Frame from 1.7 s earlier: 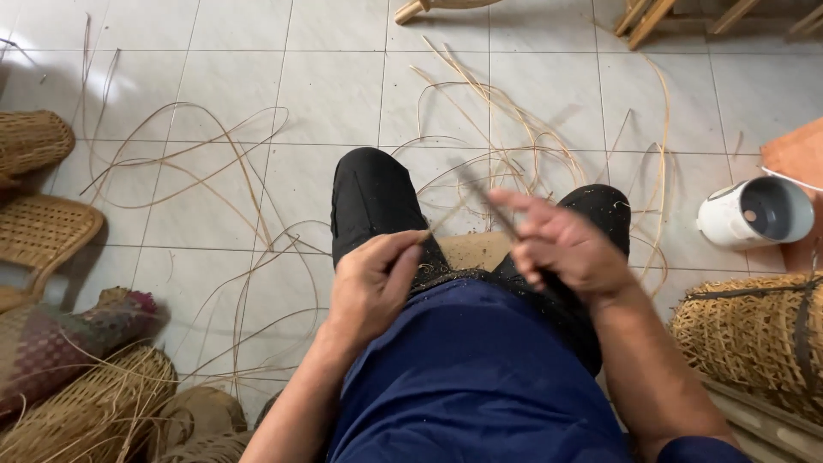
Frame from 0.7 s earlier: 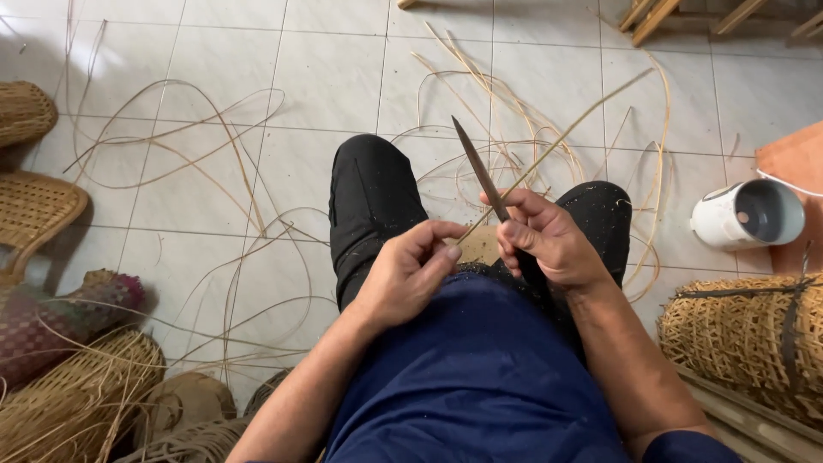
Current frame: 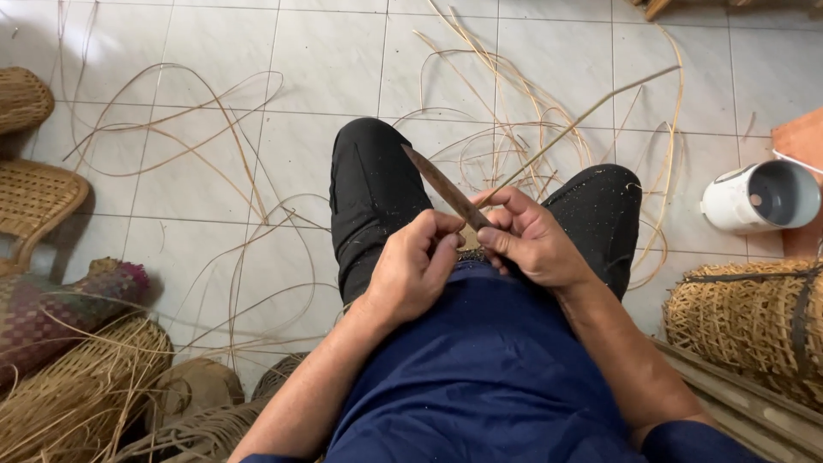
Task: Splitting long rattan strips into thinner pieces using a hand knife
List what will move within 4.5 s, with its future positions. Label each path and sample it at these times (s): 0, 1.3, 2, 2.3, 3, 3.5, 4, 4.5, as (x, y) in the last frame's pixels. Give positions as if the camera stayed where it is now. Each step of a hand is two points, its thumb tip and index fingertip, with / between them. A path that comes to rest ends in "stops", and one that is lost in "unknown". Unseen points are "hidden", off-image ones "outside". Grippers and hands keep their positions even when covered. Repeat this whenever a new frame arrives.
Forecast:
black-handled knife: (473, 216) (533, 191) (466, 231) (496, 210) (515, 185) (515, 185) (500, 206) (460, 234)
long rattan strip: (514, 176) (517, 181) (502, 187) (492, 196) (505, 180) (503, 181) (498, 180) (500, 191)
left hand: (454, 240)/(461, 226) (450, 241)/(463, 235) (453, 240)/(460, 244) (451, 237)/(454, 238) (449, 239)/(449, 239) (445, 245)/(447, 250) stops
right hand: (482, 232)/(472, 199) (530, 200)/(512, 163) (493, 239)/(472, 204) (508, 224)/(485, 183) (514, 201)/(498, 169) (516, 202)/(501, 164) (508, 217)/(483, 179) (491, 243)/(461, 211)

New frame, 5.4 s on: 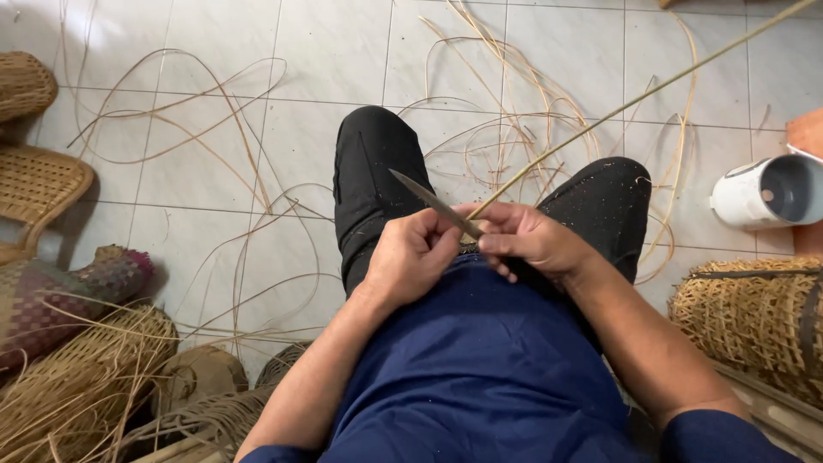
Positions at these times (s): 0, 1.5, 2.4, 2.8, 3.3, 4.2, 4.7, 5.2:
black-handled knife: (465, 226) (481, 212) (525, 193) (519, 182) (548, 164) (527, 189) (470, 212) (468, 216)
long rattan strip: (507, 185) (502, 190) (506, 190) (503, 190) (507, 192) (493, 184) stops
left hand: (454, 237)/(448, 245) (454, 232)/(452, 242) (457, 226)/(459, 236) (466, 237)/(470, 250) (459, 245)/(465, 247) (455, 230)/(458, 242) (457, 232)/(467, 229) (463, 226)/(475, 224)
right hand: (492, 236)/(468, 207) (496, 220)/(472, 188) (531, 200)/(502, 176) (530, 192)/(500, 176) (552, 175)/(521, 154) (520, 195)/(495, 163) (484, 230)/(463, 197) (482, 230)/(466, 188)

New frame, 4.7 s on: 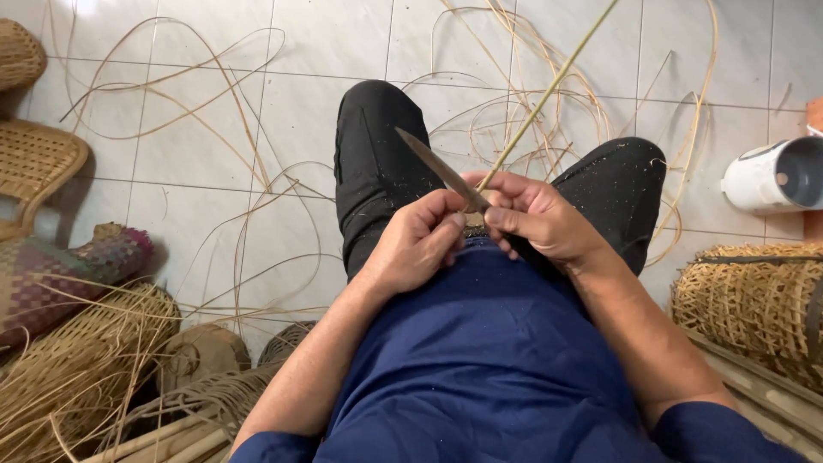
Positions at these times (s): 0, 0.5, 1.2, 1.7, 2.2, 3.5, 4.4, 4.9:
black-handled knife: (473, 198) (470, 202) (466, 193) (465, 188) (462, 189) (479, 186) (641, 112) (543, 173)
left hand: (459, 219)/(470, 216) (466, 213)/(477, 211) (460, 204)/(465, 208) (463, 205)/(466, 208) (464, 209)/(465, 202) (457, 203)/(460, 192) (450, 213)/(456, 202) (457, 212)/(467, 210)
right hand: (487, 216)/(466, 183) (485, 217)/(469, 173) (475, 214)/(472, 156) (476, 211)/(472, 149) (475, 211)/(463, 165) (509, 195)/(491, 159) (642, 98)/(630, 63) (539, 175)/(516, 141)

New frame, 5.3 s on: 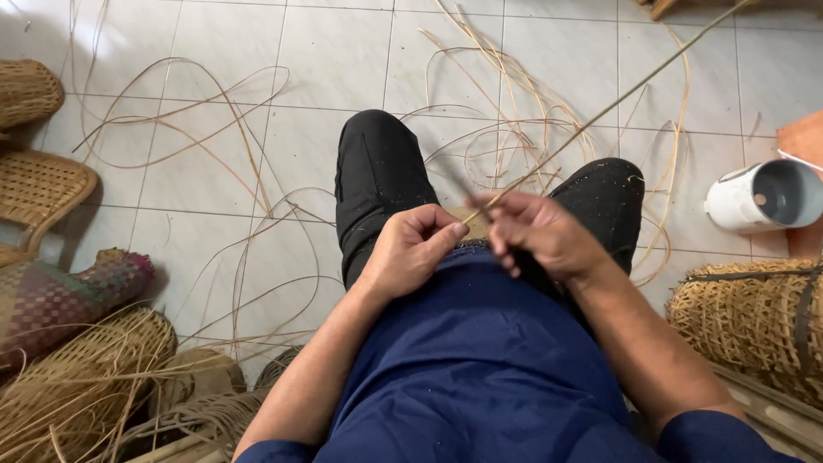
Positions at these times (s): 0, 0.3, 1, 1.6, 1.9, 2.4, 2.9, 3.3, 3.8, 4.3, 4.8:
black-handled knife: (486, 215) (588, 129) (518, 192) (540, 171) (524, 189) (499, 200) (480, 203) (473, 208) (487, 204) (550, 166) (543, 157)
long rattan strip: (502, 194) (506, 190) (496, 188) (505, 188) (510, 191) (515, 181) (506, 182) stops
left hand: (460, 231)/(462, 237) (457, 236)/(458, 245) (450, 233)/(455, 237) (447, 241)/(452, 244) (466, 244)/(468, 208) (478, 224)/(492, 220) (482, 224)/(489, 226) (493, 220)/(493, 222) (475, 213)/(481, 207) (477, 216)/(477, 206) (467, 222)/(470, 223)
right hand: (507, 220)/(481, 190) (578, 158)/(555, 123) (523, 193)/(510, 167) (546, 179)/(534, 154) (531, 197)/(519, 175) (505, 214)/(493, 177) (491, 220)/(480, 186) (486, 224)/(476, 182) (495, 218)/(485, 185) (537, 177)/(526, 145) (544, 179)/(538, 152)

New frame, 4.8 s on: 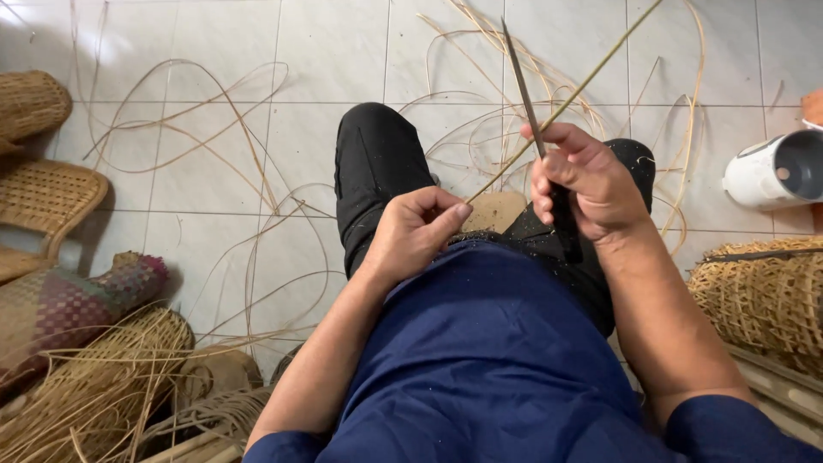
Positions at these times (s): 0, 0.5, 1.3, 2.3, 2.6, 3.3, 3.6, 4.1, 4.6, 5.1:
black-handled knife: (539, 141) (487, 190) (483, 190) (479, 180) (526, 176) (467, 204) (524, 172) (477, 194) (493, 194) (566, 145)
left hand: (464, 213)/(468, 214) (471, 211)/(472, 217) (485, 193)/(492, 188) (486, 197)/(486, 203) (474, 190)/(486, 187) (464, 211)/(466, 213) (464, 207)/(468, 210) (464, 208)/(469, 207) (464, 208)/(460, 210) (463, 210)/(454, 216)
right hand: (541, 164)/(533, 136) (506, 197)/(490, 167) (498, 204)/(488, 172) (492, 197)/(488, 162) (523, 171)/(510, 137) (491, 214)/(473, 186) (523, 178)/(508, 137) (500, 202)/(482, 170) (508, 200)/(488, 169) (557, 153)/(540, 115)

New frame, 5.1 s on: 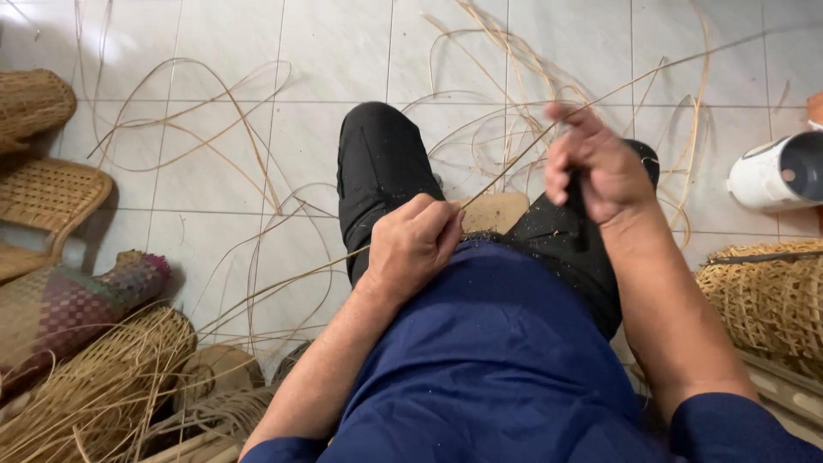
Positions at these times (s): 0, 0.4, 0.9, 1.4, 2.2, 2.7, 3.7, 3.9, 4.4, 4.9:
black-handled knife: (566, 141) (528, 166) (565, 125) (566, 135) (537, 155) (523, 163) (534, 155) (493, 176) (482, 187) (467, 189)
left hand: (461, 208)/(453, 214) (455, 208)/(458, 217) (457, 207)/(461, 214) (456, 208)/(457, 209) (458, 209)/(459, 207) (460, 206)/(466, 208) (460, 200)/(460, 200) (465, 201)/(461, 203) (475, 210)/(473, 186) (477, 203)/(479, 209)
right hand: (557, 150)/(540, 111) (524, 168)/(512, 151) (559, 137)/(546, 109) (561, 135)/(543, 109) (531, 160)/(515, 127) (520, 170)/(503, 131) (531, 161)/(510, 130) (509, 184)/(490, 150) (497, 196)/(486, 166) (481, 211)/(472, 163)

